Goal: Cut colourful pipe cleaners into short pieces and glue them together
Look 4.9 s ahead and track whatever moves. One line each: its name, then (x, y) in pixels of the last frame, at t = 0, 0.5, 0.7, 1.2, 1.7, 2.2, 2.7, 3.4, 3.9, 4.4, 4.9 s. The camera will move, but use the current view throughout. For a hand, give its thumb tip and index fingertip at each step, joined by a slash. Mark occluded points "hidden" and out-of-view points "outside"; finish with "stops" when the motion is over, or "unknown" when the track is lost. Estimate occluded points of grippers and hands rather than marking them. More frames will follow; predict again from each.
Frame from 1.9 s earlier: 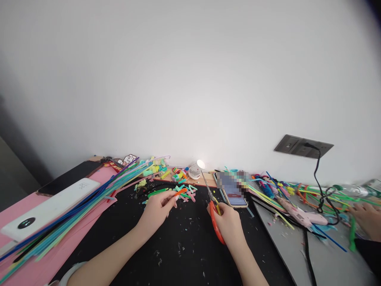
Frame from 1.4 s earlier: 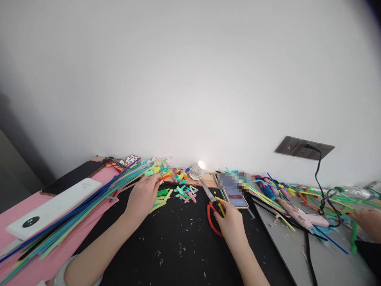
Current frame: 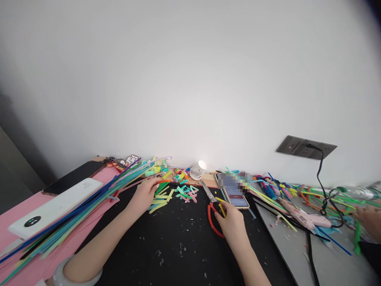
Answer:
short orange pipe cleaner piece: (163, 182) (160, 180) (160, 184) (159, 180) (157, 181) (162, 186) (159, 188) (159, 188) (153, 194) stops
short yellow-green pipe cleaner pair: (160, 202) (160, 202) (160, 202) (160, 202) (160, 202) (160, 202) (160, 202) (160, 202) (160, 202) (173, 190) (189, 204)
left hand: (159, 183)/(165, 180) (160, 181)/(163, 179) (163, 184)/(164, 183) (164, 180)/(167, 186) (161, 179)/(162, 186) (162, 192)/(161, 192) (157, 189)/(159, 186) (156, 190)/(161, 186) (155, 192)/(162, 184) (167, 194)/(168, 197) (179, 202)/(186, 204)
right hand: (219, 211)/(219, 203) (219, 211)/(221, 203) (218, 211)/(220, 203) (218, 211)/(220, 203) (219, 211)/(220, 203) (218, 210)/(220, 203) (218, 210)/(220, 203) (218, 210)/(220, 203) (218, 209)/(220, 203) (218, 205)/(217, 201) (198, 214)/(192, 203)

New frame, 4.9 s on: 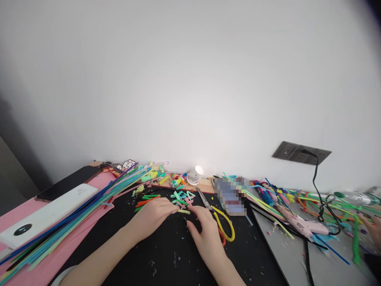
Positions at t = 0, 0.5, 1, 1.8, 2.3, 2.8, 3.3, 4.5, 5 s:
short yellow-green pipe cleaner pair: (183, 211) (182, 220) (185, 225) (188, 226) (189, 224) (184, 232) (186, 231) (185, 226) (185, 224)
left hand: (174, 209)/(181, 211) (181, 216)/(180, 226) (184, 216)/(181, 221) (183, 214)/(182, 225) (183, 213)/(183, 224) (187, 218)/(183, 217) (186, 221)/(183, 219) (184, 223)/(181, 235) (183, 222)/(184, 231)
right hand: (192, 222)/(187, 210) (188, 220)/(182, 231) (189, 222)/(187, 230) (190, 221)/(188, 232) (193, 220)/(191, 222) (189, 230)/(184, 228) (190, 220)/(189, 221) (187, 223)/(189, 224) (189, 223)/(190, 220)

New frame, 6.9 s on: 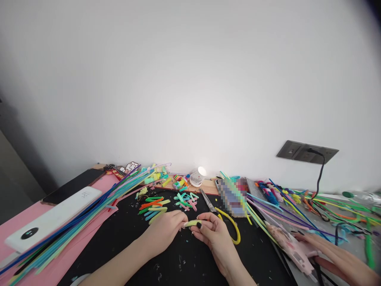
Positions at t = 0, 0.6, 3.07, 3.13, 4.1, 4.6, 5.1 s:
short yellow-green pipe cleaner pair: (192, 224) (193, 219) (190, 204) (189, 204) (188, 204) (188, 203) (194, 209)
pink hot glue gun: (293, 250) (293, 250) (261, 204) (249, 202) (241, 203) (267, 197) (224, 210)
left hand: (182, 220)/(186, 229) (188, 219)/(189, 224) (186, 206)/(188, 210) (184, 205)/(187, 209) (184, 205)/(186, 210) (182, 204)/(185, 208) (187, 210)/(190, 217)
right hand: (198, 222)/(200, 218) (201, 219)/(202, 216) (250, 207)/(244, 195) (242, 204)/(237, 194) (243, 204)/(243, 207) (254, 196)/(253, 183) (214, 214)/(211, 202)

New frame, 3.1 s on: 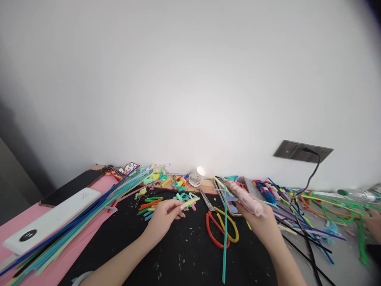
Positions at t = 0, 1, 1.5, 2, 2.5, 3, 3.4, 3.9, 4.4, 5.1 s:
short yellow-green pipe cleaner pair: (189, 203) (187, 203) (187, 203) (193, 208) (197, 220) (197, 222) (194, 215) (197, 216) (197, 216) (190, 200)
pink hot glue gun: (247, 200) (239, 201) (264, 195) (223, 209) (219, 211) (218, 212) (219, 213) (222, 210) (222, 211) (214, 217)
left hand: (184, 205)/(186, 209) (183, 205)/(185, 210) (181, 204)/(185, 207) (186, 210)/(189, 216) (191, 220)/(192, 229) (192, 220)/(193, 228) (190, 212)/(191, 221) (191, 218)/(192, 226) (189, 216)/(191, 225) (180, 205)/(183, 213)
right hand: (240, 203)/(235, 193) (241, 203)/(242, 206) (252, 195)/(250, 182) (213, 213)/(210, 202) (209, 216)/(205, 203) (209, 218)/(204, 207) (209, 216)/(204, 206) (211, 215)/(207, 202) (210, 216)/(206, 203) (209, 224)/(206, 226)

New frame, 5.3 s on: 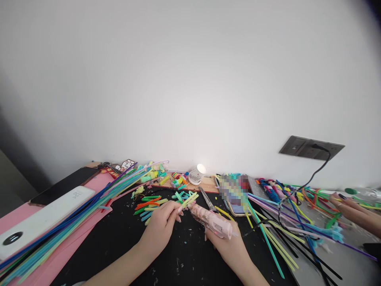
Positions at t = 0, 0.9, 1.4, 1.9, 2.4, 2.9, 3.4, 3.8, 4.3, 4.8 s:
pink hot glue gun: (213, 222) (214, 219) (215, 218) (210, 223) (213, 218) (213, 220) (215, 217) (217, 216) (218, 215) (220, 214)

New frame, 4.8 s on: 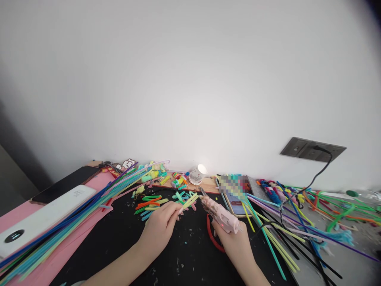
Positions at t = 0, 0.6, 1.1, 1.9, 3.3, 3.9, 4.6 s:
short yellow-green pipe cleaner pair: (190, 202) (190, 202) (190, 202) (190, 202) (187, 197) (203, 226) (202, 226)
pink hot glue gun: (221, 214) (219, 215) (221, 212) (218, 216) (198, 240) (199, 253) (199, 253)
left hand: (177, 209)/(182, 217) (178, 209)/(183, 217) (177, 209)/(183, 216) (178, 210)/(183, 216) (177, 203)/(181, 209) (188, 222)/(194, 232) (188, 223)/(193, 233)
right hand: (215, 219)/(210, 210) (213, 219)/(208, 213) (216, 217)/(213, 215) (214, 220)/(210, 215) (222, 254)/(200, 226) (211, 228)/(206, 217) (210, 225)/(203, 221)

